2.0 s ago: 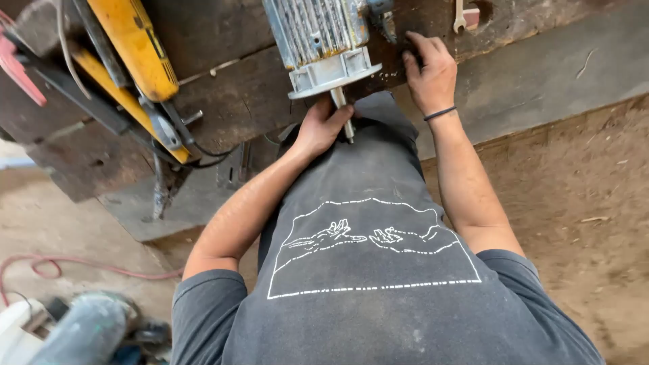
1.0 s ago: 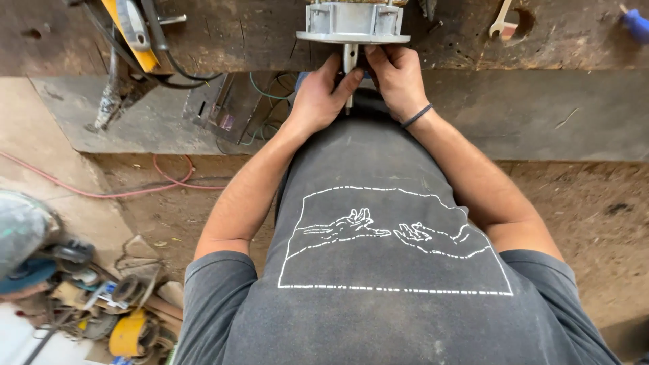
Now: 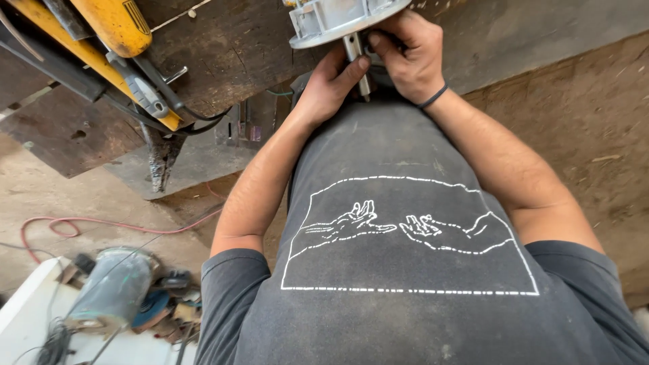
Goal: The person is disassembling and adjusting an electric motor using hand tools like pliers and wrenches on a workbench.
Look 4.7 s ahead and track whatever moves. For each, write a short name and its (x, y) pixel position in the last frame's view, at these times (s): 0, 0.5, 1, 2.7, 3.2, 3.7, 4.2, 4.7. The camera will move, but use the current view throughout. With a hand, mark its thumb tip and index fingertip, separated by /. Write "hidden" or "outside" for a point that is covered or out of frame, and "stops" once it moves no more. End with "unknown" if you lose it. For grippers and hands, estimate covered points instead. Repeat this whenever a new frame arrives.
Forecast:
ribbed metal electric motor: (345, 12) outside outside hidden outside outside outside (290, 9)
left hand: (367, 59)/(368, 59) (367, 56)/(378, 60) (367, 45)/(360, 32) (376, 25)/(375, 33) (308, 55)/(298, 43) (262, 21)/(263, 24) (298, 142)/(268, 145) (404, 217)/(405, 213)
right hand: (375, 31)/(372, 29) (379, 30)/(379, 28) outside unknown

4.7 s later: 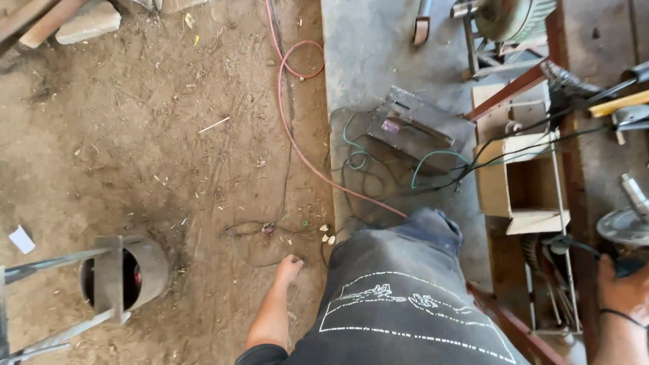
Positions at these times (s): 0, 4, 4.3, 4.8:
left hand: (303, 260)/(301, 260) outside outside outside
right hand: (605, 257)/outside outside outside outside

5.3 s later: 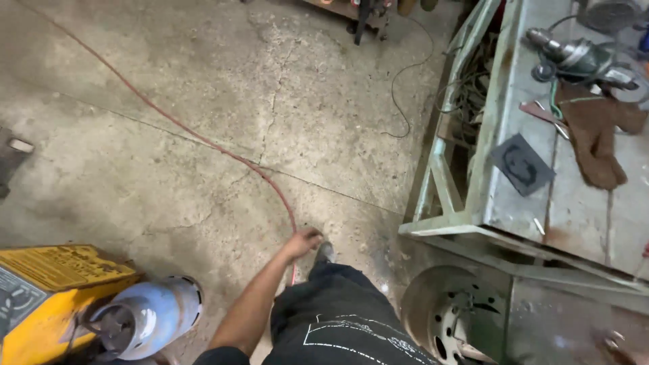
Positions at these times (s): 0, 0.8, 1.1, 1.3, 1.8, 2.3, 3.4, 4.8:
rusty locking pliers: (425, 285) (238, 45) (241, 87) (270, 85) (274, 127) (278, 173) outside outside
silver locking pliers: hidden outside outside outside outside (139, 120) hidden outside
left hand: (320, 234)/(320, 231) (247, 31)/(243, 33) (247, 84)/(243, 91) (275, 80)/(279, 88) (308, 103)/(305, 110) (280, 158)/(288, 170) outside outside
right hand: (550, 303)/(557, 287) outside outside outside outside (166, 101)/(159, 102) outside outside

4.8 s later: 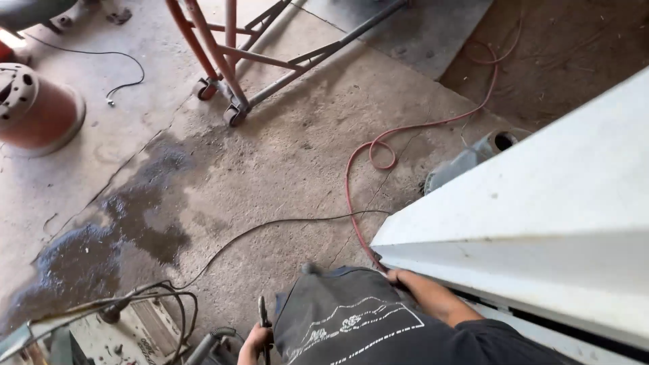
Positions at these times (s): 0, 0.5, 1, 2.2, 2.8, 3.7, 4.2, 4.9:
rusty locking pliers: (264, 318) (258, 139) outside outside outside outside outside outside
silver locking pliers: (380, 271) (359, 130) hidden hidden outside outside outside outside
left hand: (274, 326)/(278, 320) (256, 166)/(255, 170) (338, 12)/(333, 17) outside outside outside outside outside
right hand: (377, 270)/(386, 268) (362, 139)/(363, 144) (429, 93)/(434, 109) unknown

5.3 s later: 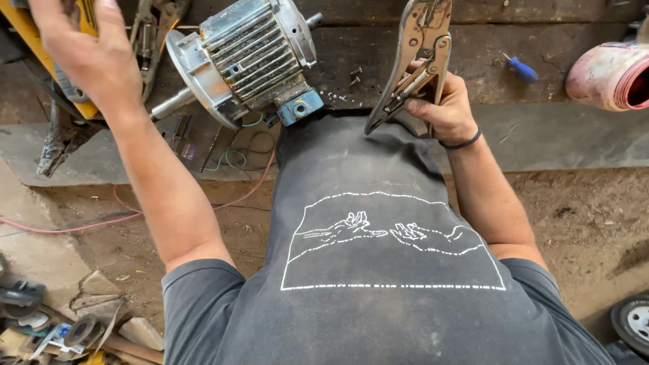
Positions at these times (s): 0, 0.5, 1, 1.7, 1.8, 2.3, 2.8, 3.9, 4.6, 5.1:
silver locking pliers: (418, 61) (375, 81) (394, 86) (398, 100) (395, 96) (397, 96) (418, 88) (398, 90) (384, 90) (382, 92)
left hand: (122, 3)/outside (382, 75)/(397, 60) (409, 88)/(420, 74) (414, 101)/(427, 90) (413, 102)/(425, 91) (412, 99)/(422, 85) (433, 93)/(441, 80) (409, 94)/(422, 83) (399, 101)/(410, 87) (389, 97)/(402, 85)
right hand: (408, 108)/(411, 70) (389, 116)/(380, 87) (395, 126)/(404, 121) (401, 134)/(409, 124) (396, 134)/(400, 112) (397, 134)/(401, 126) (404, 131)/(416, 119) (403, 131)/(396, 119) (392, 127)/(396, 118) (380, 133)/(406, 128)

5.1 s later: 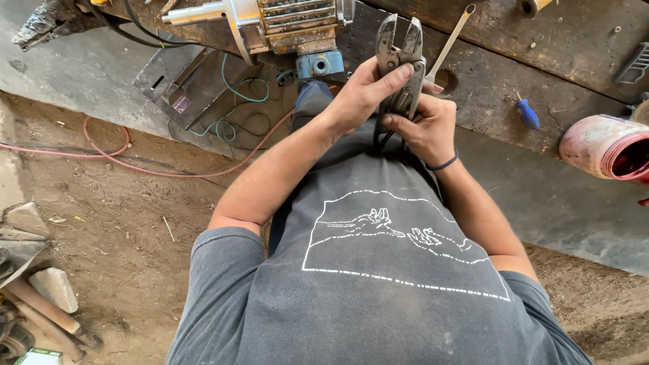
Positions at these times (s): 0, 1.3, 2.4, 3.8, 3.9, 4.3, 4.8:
silver locking pliers: (402, 73) (367, 34) (330, 118) (368, 55) (381, 63) (416, 60) (410, 50)
bunch of small dark bolts: hidden hidden (383, 68) (538, 46) (538, 42) (554, 45) (554, 45)
left hand: (410, 70)/(424, 68) (377, 52)/(371, 24) (327, 125)/(348, 95) (355, 79)/(365, 36) (369, 83)/(380, 42) (413, 64)/(425, 40) (412, 50)/(424, 35)
right hand: (385, 117)/(410, 123) (367, 75)/(373, 54) (370, 76)/(379, 50) (532, 51)/(539, 44) (532, 50)/(543, 37) (430, 90)/(427, 82) (397, 95)/(401, 88)

